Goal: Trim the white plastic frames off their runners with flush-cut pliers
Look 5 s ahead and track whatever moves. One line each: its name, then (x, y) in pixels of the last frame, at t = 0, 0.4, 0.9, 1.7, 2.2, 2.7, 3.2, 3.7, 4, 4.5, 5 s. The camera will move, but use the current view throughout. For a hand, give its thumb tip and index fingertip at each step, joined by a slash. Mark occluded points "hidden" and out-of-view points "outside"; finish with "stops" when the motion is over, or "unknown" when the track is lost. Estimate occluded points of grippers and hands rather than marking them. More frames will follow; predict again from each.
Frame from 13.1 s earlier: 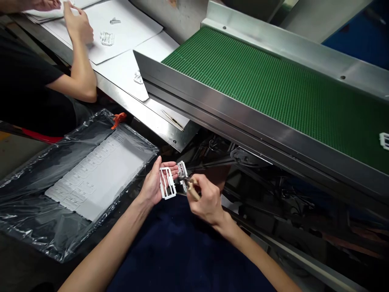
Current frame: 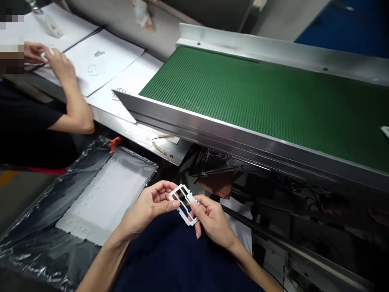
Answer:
white plastic frame: (184, 204) (177, 204) (182, 205) (185, 208) (190, 213) stops
left hand: (181, 201)/(179, 189) (162, 189)/(163, 195) (159, 192)/(163, 191) (171, 202)/(172, 205) (183, 216)/(181, 210) (184, 218)/(183, 211) (187, 214)/(184, 209) (188, 213)/(186, 208) (187, 212)/(186, 208) stops
right hand: (193, 202)/(187, 207) (176, 200)/(174, 207) (184, 203)/(182, 210) (189, 208)/(187, 213) (178, 213)/(178, 205) (179, 213)/(179, 209) (181, 210)/(181, 206) stops

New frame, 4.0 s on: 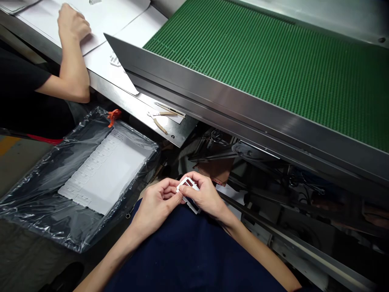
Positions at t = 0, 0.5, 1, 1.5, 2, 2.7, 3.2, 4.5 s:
white plastic frame: (190, 194) (188, 194) (187, 194) (186, 194) (182, 189) (169, 182) (168, 185) (161, 161)
left hand: (187, 192)/(185, 188) (185, 192)/(183, 188) (184, 192)/(182, 187) (183, 192)/(181, 188) (177, 178)/(178, 173) (171, 164)/(172, 162) (170, 165)/(171, 167) (160, 160)/(161, 153)
right hand: (181, 189)/(181, 185) (180, 188)/(179, 185) (179, 188)/(179, 184) (178, 189)/(178, 185) (181, 179)/(176, 174) (176, 177)/(174, 170) (174, 180)/(173, 173) (180, 159)/(179, 154)

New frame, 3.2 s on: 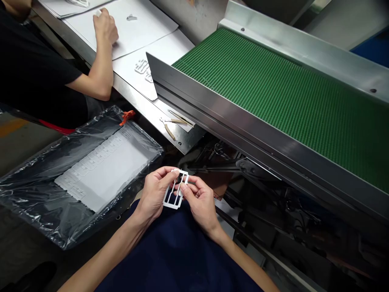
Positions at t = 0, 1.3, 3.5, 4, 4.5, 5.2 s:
white plastic frame: (175, 189) (170, 165) hidden hidden hidden hidden
white plastic frame: hidden hidden (372, 150) (377, 157) outside (181, 186)
left hand: (180, 170)/(180, 173) (169, 164)/(171, 157) unknown
right hand: (182, 185)/(181, 178) (188, 166)/(186, 161) unknown

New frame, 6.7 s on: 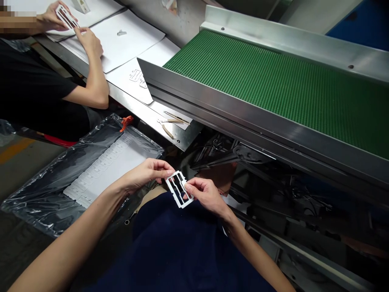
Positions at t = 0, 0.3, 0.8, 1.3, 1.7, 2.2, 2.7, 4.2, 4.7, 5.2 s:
flush-cut pliers with beige handles: (168, 126) (168, 126) (168, 126) (165, 126) (167, 130) (181, 183) (184, 185) (198, 183) (198, 184) (198, 166)
white plastic frame: (179, 189) (177, 192) (165, 211) (159, 213) (159, 209) (166, 210) (172, 213) (171, 200) (170, 201) (169, 191)
left hand: (175, 173)/(175, 176) (174, 176)/(169, 180) (157, 189)/(158, 195) (143, 189)/(144, 195) (145, 185)/(146, 192) (155, 187)/(154, 192) (165, 190)/(162, 196) (171, 175)/(186, 179) (171, 175)/(186, 179) (169, 168)/(182, 168)
right hand: (186, 184)/(184, 191) (183, 187)/(182, 194) (166, 186)/(165, 189) (166, 136)/(170, 119) (171, 137)/(174, 132) (194, 185)/(184, 175) (197, 188)/(194, 180) (205, 188)/(202, 179) (204, 188)/(204, 185) (186, 177)/(193, 177)

